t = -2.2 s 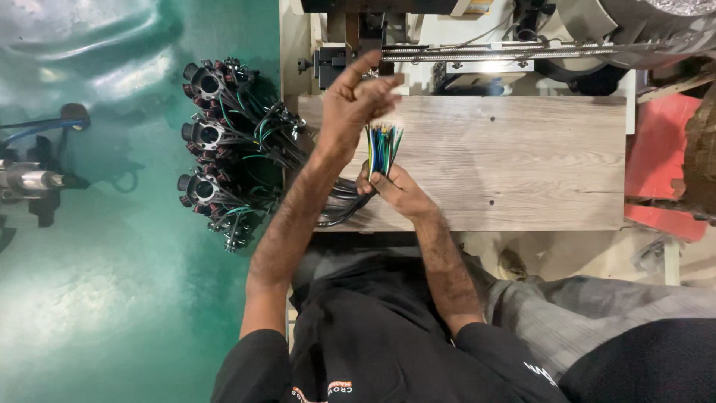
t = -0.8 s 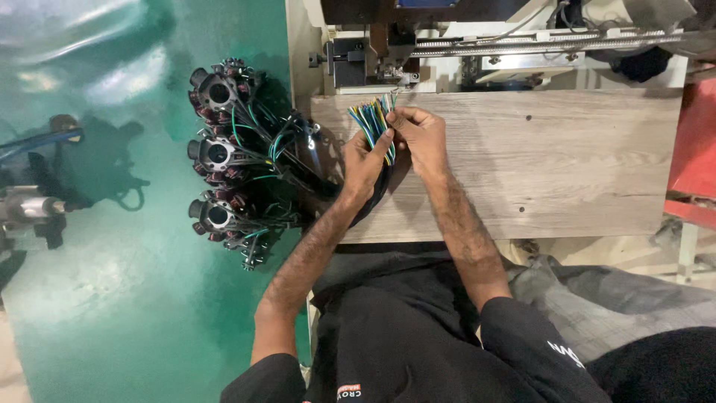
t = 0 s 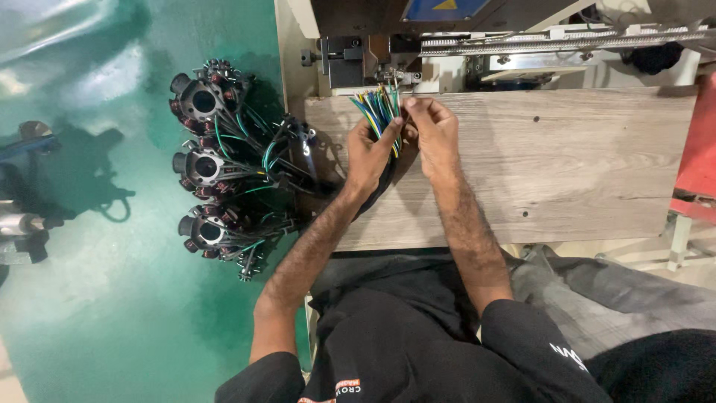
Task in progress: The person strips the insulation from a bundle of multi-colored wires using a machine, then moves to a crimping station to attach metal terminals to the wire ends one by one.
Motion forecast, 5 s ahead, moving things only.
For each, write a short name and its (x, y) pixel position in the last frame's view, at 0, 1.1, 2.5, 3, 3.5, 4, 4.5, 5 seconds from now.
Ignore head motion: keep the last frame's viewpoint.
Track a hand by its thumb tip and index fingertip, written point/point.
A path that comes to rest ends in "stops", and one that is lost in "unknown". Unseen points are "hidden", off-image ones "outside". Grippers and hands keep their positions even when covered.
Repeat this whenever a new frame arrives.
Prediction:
bundle of multi-colored wires: (383, 121) (379, 120) (380, 117) (376, 117) (376, 116) (372, 112) stops
left hand: (398, 115)/(398, 117) (390, 117)/(392, 119) (397, 117)/(396, 115) (393, 119)/(392, 115) (388, 117)/(389, 118) (383, 112)/(385, 116) stops
right hand: (410, 96)/(405, 103) (400, 93)/(394, 99) (401, 89)/(399, 99) (401, 92)/(401, 100) (394, 93)/(390, 92) (389, 88)/(386, 89) (394, 90)/(390, 97) (391, 90)/(388, 99)

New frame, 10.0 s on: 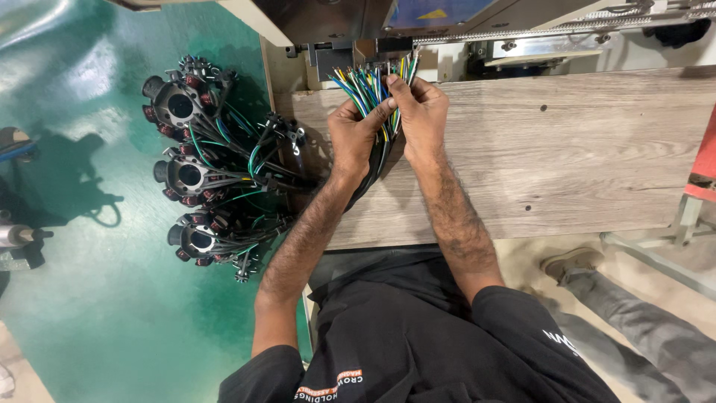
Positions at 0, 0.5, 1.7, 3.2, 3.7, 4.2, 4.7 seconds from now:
right hand: (393, 80)/(390, 81) (387, 87)/(387, 88) (394, 83)/(396, 88) (394, 78)/(390, 82) (408, 74)/(399, 82) (394, 84)/(391, 85) (392, 89)/(393, 89)

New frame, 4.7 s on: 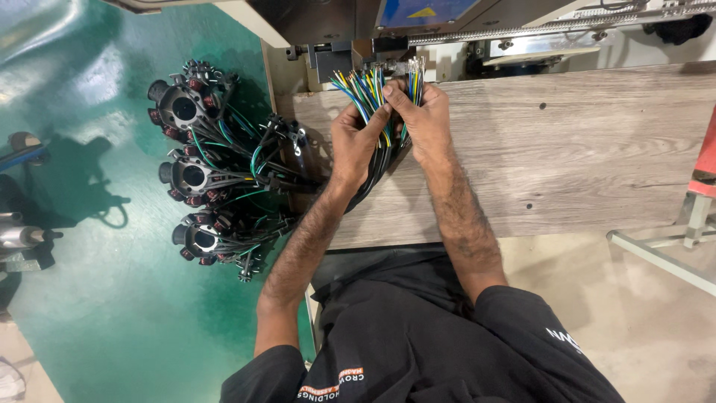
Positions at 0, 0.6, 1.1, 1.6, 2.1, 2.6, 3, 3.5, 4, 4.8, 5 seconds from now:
right hand: (388, 89)/(390, 90) (393, 77)/(392, 83) (397, 82)/(395, 83) (392, 82)/(393, 86) (390, 78)/(393, 89) (393, 84)/(392, 85) (393, 83)/(393, 84) (394, 80)/(391, 85) stops

